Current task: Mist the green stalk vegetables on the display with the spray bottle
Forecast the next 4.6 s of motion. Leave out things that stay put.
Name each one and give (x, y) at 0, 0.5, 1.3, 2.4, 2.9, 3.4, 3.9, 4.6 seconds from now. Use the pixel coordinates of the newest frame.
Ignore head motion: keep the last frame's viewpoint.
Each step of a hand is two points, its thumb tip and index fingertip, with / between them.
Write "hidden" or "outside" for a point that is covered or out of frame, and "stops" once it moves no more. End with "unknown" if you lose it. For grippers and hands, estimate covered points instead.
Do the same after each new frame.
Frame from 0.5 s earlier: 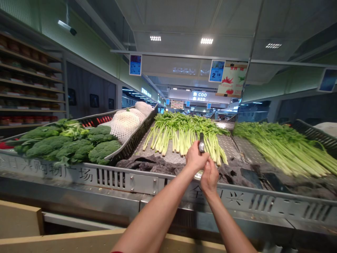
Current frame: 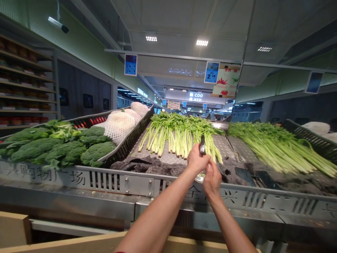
clear spray bottle with black nozzle: (201, 160) (210, 162) (216, 170) (193, 161) (174, 156) (159, 156) (159, 155) (162, 151)
left hand: (207, 156)/(204, 150) (216, 159)/(214, 153) (222, 167)/(220, 160) (199, 157)/(197, 151) (179, 150)/(177, 145) (165, 150)/(163, 146) (165, 149)/(163, 145) (168, 146)/(166, 142)
right hand: (209, 165)/(207, 158) (218, 169)/(215, 161) (224, 179)/(221, 170) (201, 167)/(198, 159) (182, 162)/(181, 154) (164, 165)/(167, 154) (163, 165)/(167, 153) (166, 161)/(170, 150)

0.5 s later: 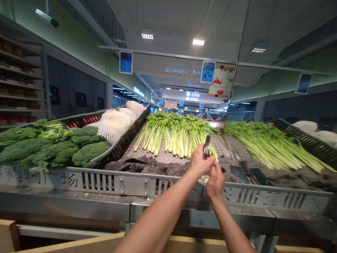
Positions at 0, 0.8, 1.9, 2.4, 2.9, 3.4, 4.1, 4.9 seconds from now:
clear spray bottle with black nozzle: (205, 161) (211, 168) (189, 160) (169, 156) (154, 156) (154, 155) (157, 151) (161, 150)
left hand: (211, 157)/(209, 152) (217, 166)/(215, 159) (194, 156)/(193, 151) (174, 149)/(173, 145) (160, 150)/(159, 145) (160, 149)/(159, 145) (163, 145)/(161, 142) (167, 144)/(165, 141)
right hand: (213, 167)/(210, 160) (219, 177)/(216, 168) (196, 166)/(194, 158) (178, 161)/(177, 153) (160, 165)/(163, 154) (159, 165)/(162, 153) (162, 161)/(166, 149) (166, 160)/(170, 148)

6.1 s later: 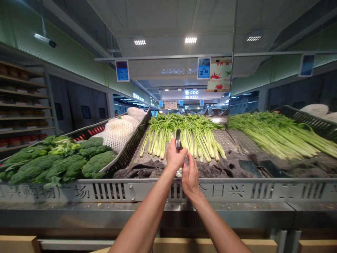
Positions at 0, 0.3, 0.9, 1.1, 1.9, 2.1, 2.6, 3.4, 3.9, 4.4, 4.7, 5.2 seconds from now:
clear spray bottle with black nozzle: (179, 154) (181, 153) (184, 153) (186, 154) (199, 153) (199, 155) (202, 156) (211, 157) (215, 159) (224, 161) (228, 164) (229, 164)
left hand: (184, 149)/(182, 146) (187, 148)/(184, 144) (190, 148)/(187, 144) (191, 148)/(188, 144) (204, 150)/(197, 141) (203, 150)/(197, 143) (206, 153)/(199, 143) (214, 152)/(208, 144) (219, 154)/(212, 145) (229, 158)/(222, 148) (233, 160)/(226, 150) (235, 162)/(227, 151)
right hand: (185, 165)/(187, 153) (187, 163)/(189, 152) (190, 163)/(192, 152) (192, 163)/(194, 152) (203, 165)/(205, 154) (203, 166)/(205, 154) (207, 169)/(208, 157) (215, 168)/(217, 156) (220, 171)/(222, 159) (229, 174)/(231, 162) (234, 178)/(236, 165) (234, 180)/(237, 167)

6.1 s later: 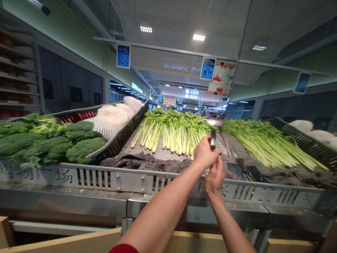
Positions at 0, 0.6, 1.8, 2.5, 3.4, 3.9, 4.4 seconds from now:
clear spray bottle with black nozzle: (211, 153) (198, 155) (199, 157) (205, 149) (204, 161) stops
left hand: (217, 150)/(211, 141) (209, 149)/(201, 140) (198, 166)/(193, 154) (204, 164)/(215, 170) (198, 171)/(195, 160) (201, 175)/(198, 163) (199, 174)/(196, 161)
right hand: (214, 165)/(217, 155) (197, 158)/(197, 150) unknown

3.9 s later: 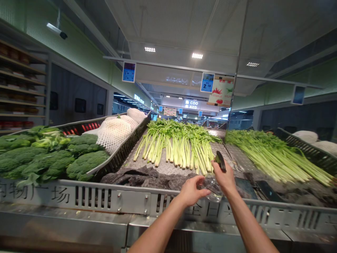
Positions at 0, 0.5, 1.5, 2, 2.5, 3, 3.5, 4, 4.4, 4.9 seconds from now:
clear spray bottle with black nozzle: (216, 180) (214, 178) (203, 174) (196, 170) (190, 168) (182, 168) (174, 167) (166, 170) (167, 162) (172, 158)
left hand: (210, 194)/(206, 179) (208, 192)/(204, 176) (198, 187)/(195, 173) (189, 184)/(185, 169) (184, 182)/(181, 168) (175, 180)/(172, 168) (168, 182)/(165, 168) (160, 185)/(158, 171) (160, 177)/(158, 162) (167, 172)/(163, 158)
right hand: (214, 161)/(213, 160) (212, 161)/(212, 158) (202, 156)/(201, 155) (194, 152)/(193, 151) (189, 151)/(188, 150) (180, 149)/(179, 149) (173, 150)/(172, 150) (165, 152)/(164, 152) (166, 144)/(165, 144) (171, 141)/(170, 142)

